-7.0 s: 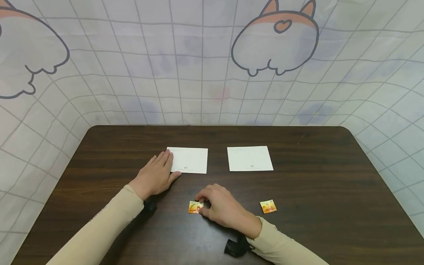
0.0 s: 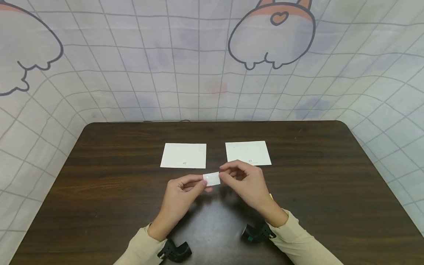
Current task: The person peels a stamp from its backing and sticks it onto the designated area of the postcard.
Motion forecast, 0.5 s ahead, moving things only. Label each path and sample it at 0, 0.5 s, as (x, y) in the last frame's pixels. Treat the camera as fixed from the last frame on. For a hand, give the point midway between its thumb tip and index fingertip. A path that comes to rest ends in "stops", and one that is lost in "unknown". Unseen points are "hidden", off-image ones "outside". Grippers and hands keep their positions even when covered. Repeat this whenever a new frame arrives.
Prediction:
right hand: (219, 172) (214, 180)

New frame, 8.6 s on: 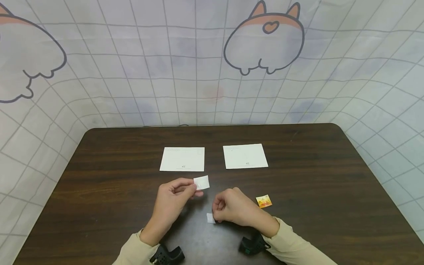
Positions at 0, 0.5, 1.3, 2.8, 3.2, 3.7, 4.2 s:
yellow-orange postage stamp: (201, 183) (202, 183) (208, 186) (205, 186) (200, 177) (199, 161) (198, 149)
left hand: (197, 183) (197, 182) (203, 184) (197, 182) (180, 172) (170, 164) (172, 159)
right hand: (216, 212) (215, 194) (215, 185) (211, 183) (209, 173) (205, 158) (203, 147)

